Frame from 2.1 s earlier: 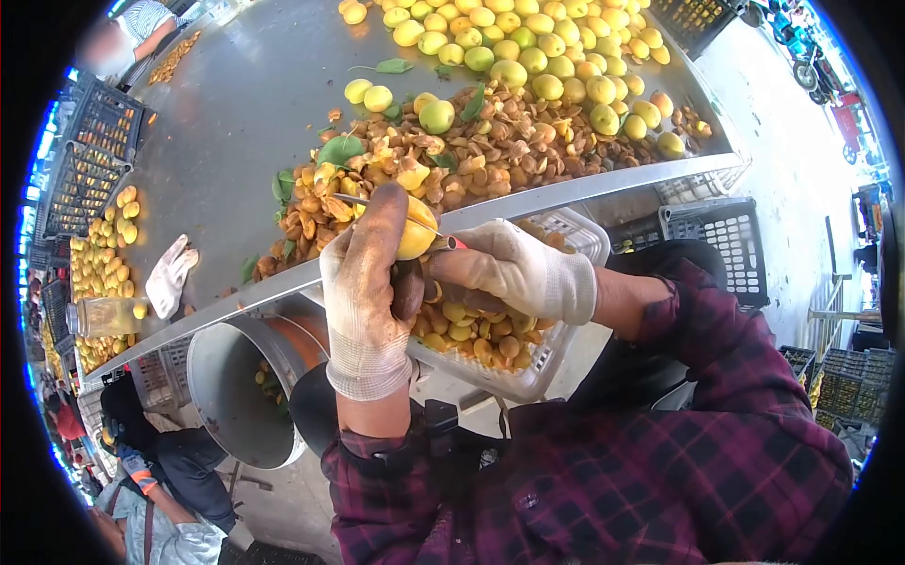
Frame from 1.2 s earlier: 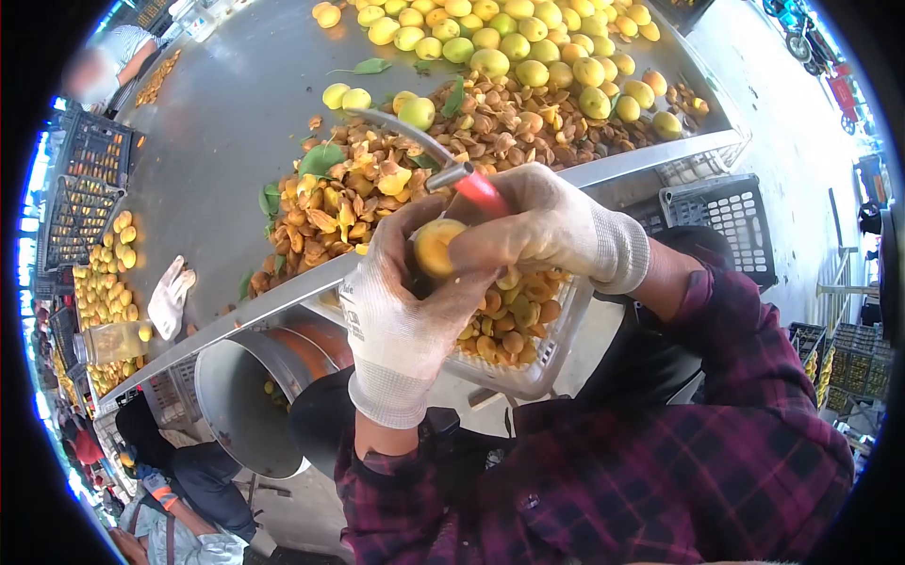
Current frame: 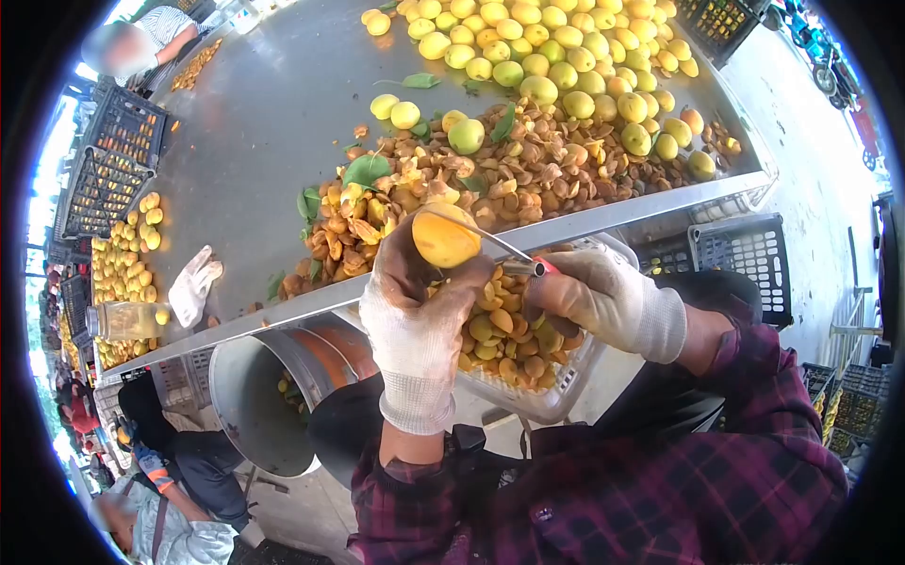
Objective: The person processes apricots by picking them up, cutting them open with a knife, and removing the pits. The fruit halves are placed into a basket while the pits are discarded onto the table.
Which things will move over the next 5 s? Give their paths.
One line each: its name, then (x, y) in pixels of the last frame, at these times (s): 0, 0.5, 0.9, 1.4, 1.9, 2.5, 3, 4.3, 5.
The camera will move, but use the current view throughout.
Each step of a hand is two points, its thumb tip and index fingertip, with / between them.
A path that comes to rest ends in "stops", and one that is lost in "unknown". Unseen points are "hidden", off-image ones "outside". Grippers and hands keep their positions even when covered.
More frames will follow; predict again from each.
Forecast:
curved knife with red handle: (526, 260) (503, 254) (464, 257) (474, 257) (484, 220) (471, 221) (548, 196) (538, 153) (550, 146)
yellow-orange apricot: (445, 234) (448, 240) (422, 248) (429, 248) (456, 248) (451, 252) (445, 259) (502, 240) (485, 225)
left hand: (483, 266)/(436, 214) (453, 242)/(427, 209) (425, 242)/(403, 217) (408, 256)/(406, 217) (439, 261)/(448, 210) (452, 270)/(455, 216) (440, 276)/(430, 205) (513, 255)/(501, 203) (499, 244)/(475, 187)
right hand: (530, 286)/(513, 286) (509, 285)/(516, 249) (460, 285)/(462, 279) (478, 291)/(490, 276) (478, 282)/(468, 206) (473, 252)/(470, 247) (540, 219)/(533, 225) (531, 236)/(519, 226) (527, 216)/(522, 207)

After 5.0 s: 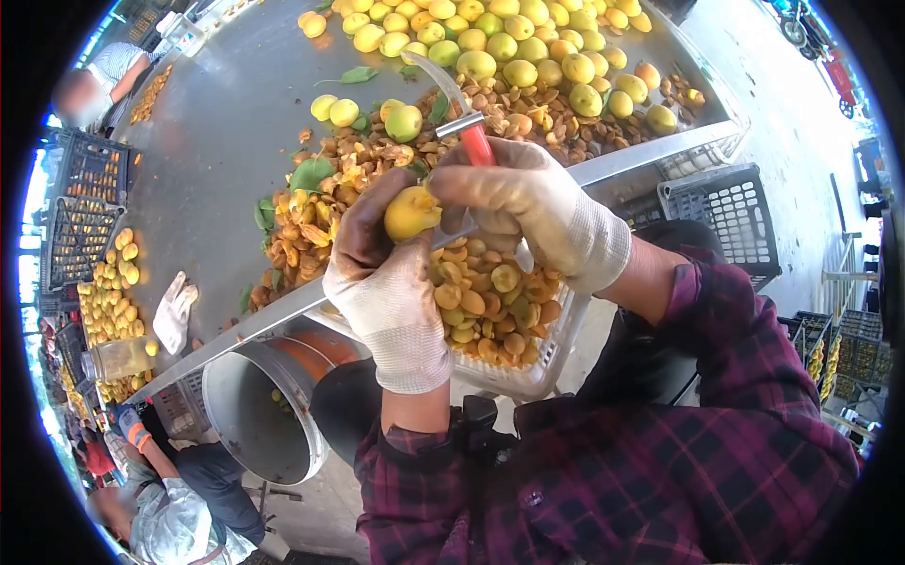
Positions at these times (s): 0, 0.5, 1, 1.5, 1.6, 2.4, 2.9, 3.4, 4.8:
curved knife with red handle: (464, 121) (507, 72) (465, 102) (470, 133) (466, 166) (418, 216) (357, 245) (477, 145) (454, 177)
yellow-orange apricot: (413, 213) (408, 200) (444, 193) (396, 196) (379, 195) (375, 205) (350, 225) (348, 230) (468, 214)
left hand: (431, 231)/(396, 177) (418, 214)/(404, 175) (426, 205)/(427, 174) (408, 222)/(374, 174) (389, 220)/(352, 175) (371, 201)/(369, 185) (338, 219)/(355, 205) (324, 219)/(347, 202) (457, 250)/(447, 206)
right hand: (446, 198)/(446, 190) (481, 126)/(482, 118) (453, 175)/(456, 169) (475, 154)/(474, 170) (474, 193)/(472, 198) (423, 251)/(435, 223) (382, 246)/(407, 308) (453, 218)/(456, 207) (475, 247)/(464, 205)

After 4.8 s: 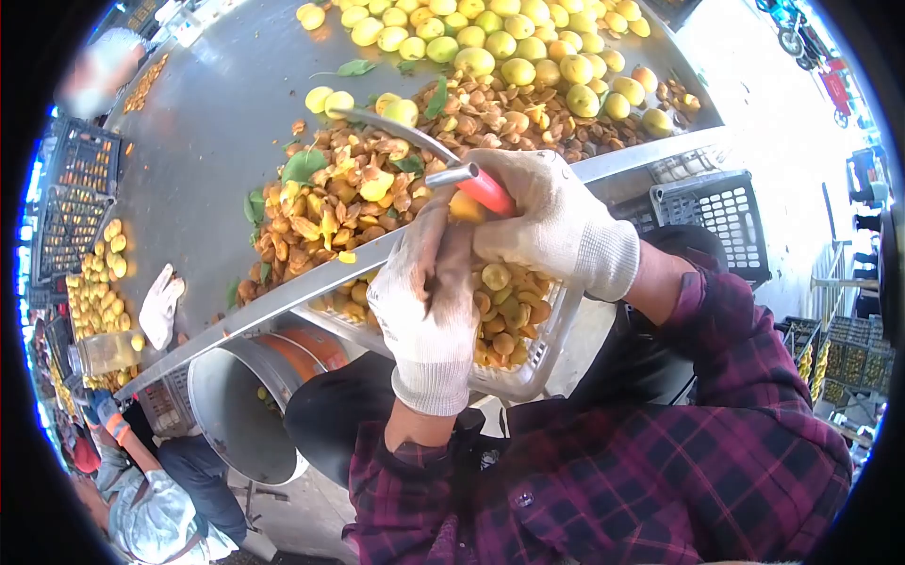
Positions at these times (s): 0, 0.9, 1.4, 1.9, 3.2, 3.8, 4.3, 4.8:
curved knife with red handle: (452, 169) (425, 190) (387, 311) (477, 238) (653, 6) (458, 103) (424, 185) (455, 95)
yellow-orange apricot: (465, 208) (432, 247) (416, 268) hidden hidden hidden hidden hidden
red-blushed apricot: (643, 81) (643, 81) (643, 81) (643, 81) (629, 28) (371, 154) (347, 153) (479, 110)
left hand: (453, 244)/(445, 199) (408, 202)/(409, 184) (391, 206)/(400, 193) (327, 151)/(329, 133) (468, 171)/(441, 125) (376, 176)/(359, 136) (364, 176)/(332, 135) (433, 164)/(433, 144)
right hand: (472, 241)/(461, 199) (443, 237)/(435, 190) (428, 282)/(409, 242) (506, 257)/(502, 191) (641, 53)/(627, 24) (462, 154)/(462, 134) (440, 208)/(447, 218) (488, 146)/(497, 99)

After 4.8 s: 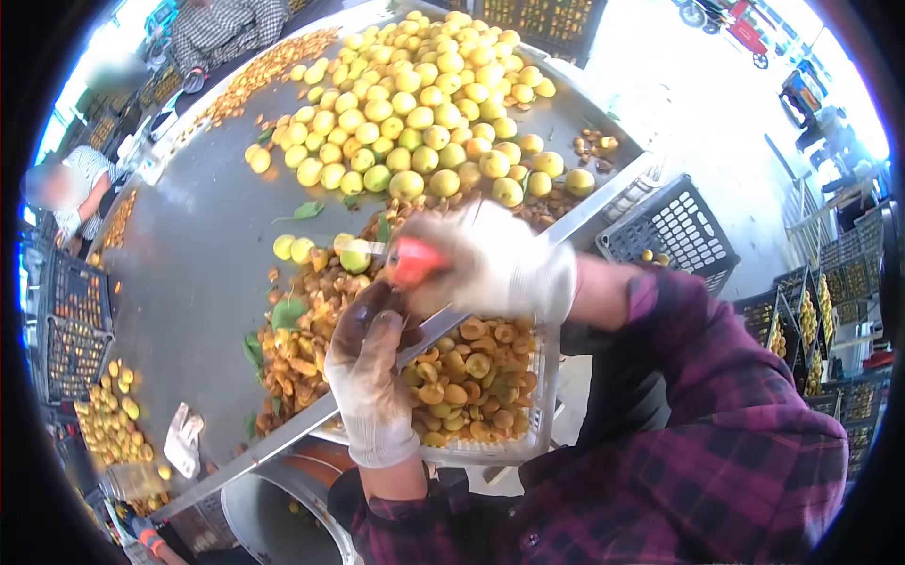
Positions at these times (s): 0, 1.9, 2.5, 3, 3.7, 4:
curved knife with red handle: (387, 254) (405, 204) (353, 274) (366, 218) (379, 297) (377, 293)
red-blushed apricot: (407, 264) (577, 144) stops
yellow apricot: hidden (433, 249) (369, 312) (351, 296) (333, 317) (324, 310)
left hand: (386, 316)/(383, 293) (438, 326)/(379, 265) (392, 322)/(351, 294) (360, 301)/(342, 287) (362, 321)/(319, 298) (326, 326)/(308, 295)
right hand: (422, 290)/(420, 245) (436, 260)/(427, 235) (376, 306)/(391, 303) (394, 241)/(406, 231) (392, 316)/(406, 324) (387, 316)/(410, 335)

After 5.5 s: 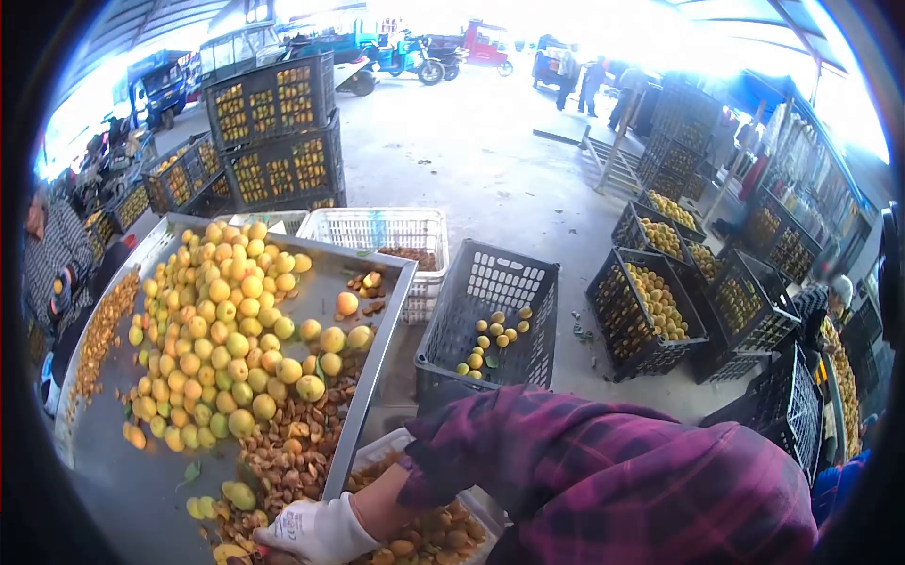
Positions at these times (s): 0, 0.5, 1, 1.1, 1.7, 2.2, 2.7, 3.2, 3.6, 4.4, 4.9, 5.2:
curved knife with red handle: (260, 545) (262, 548) (265, 551) (265, 545) (254, 543) (260, 555) (258, 560) outside outside outside outside (253, 536)
yellow apricot: hidden hidden (240, 553) (239, 552) (236, 554) (239, 561) outside outside outside outside outside outside

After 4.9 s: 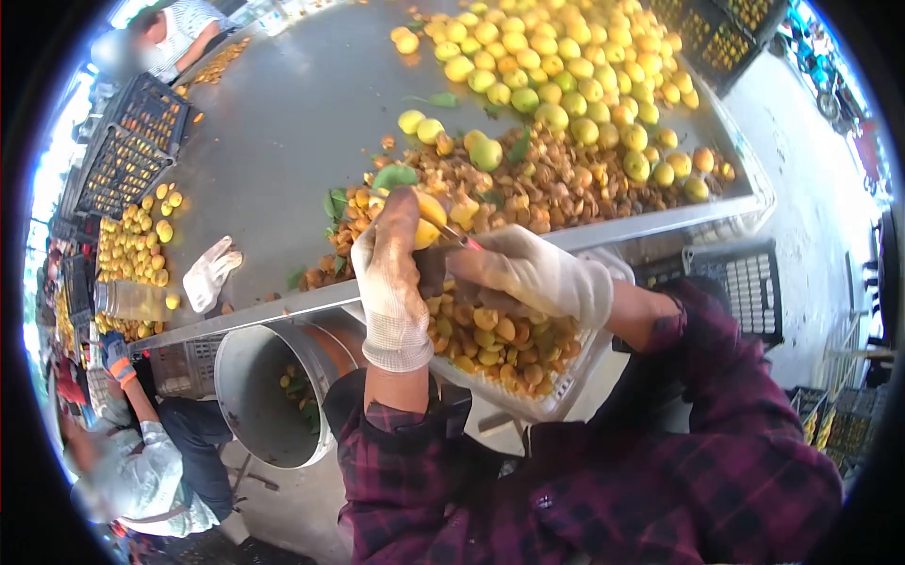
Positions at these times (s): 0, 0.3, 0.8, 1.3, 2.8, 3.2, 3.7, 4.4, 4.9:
curved knife with red handle: (452, 234) (532, 177) (522, 183) (519, 235) (552, 237) (548, 250) (562, 182) (547, 245) (495, 237)
yellow apricot: (421, 220) (430, 220) (515, 254) (526, 296) (518, 291) (523, 275) (523, 241) (506, 221) (470, 217)
left hand: (385, 191)/(424, 207) (444, 205)/(436, 197) (533, 282)/(512, 226) (545, 324)/(523, 267) (526, 298)/(528, 264) (507, 248)/(536, 246) (537, 223)/(530, 214) (513, 228)/(509, 189) (450, 201)/(487, 184)
right hand: (451, 256)/(462, 295) (526, 234)/(517, 235) (520, 253)/(517, 253) (540, 306)/(529, 288) (570, 291)/(567, 286) (557, 291)/(546, 246) (558, 221)/(545, 219) (561, 254)/(555, 291) (501, 257)/(505, 291)

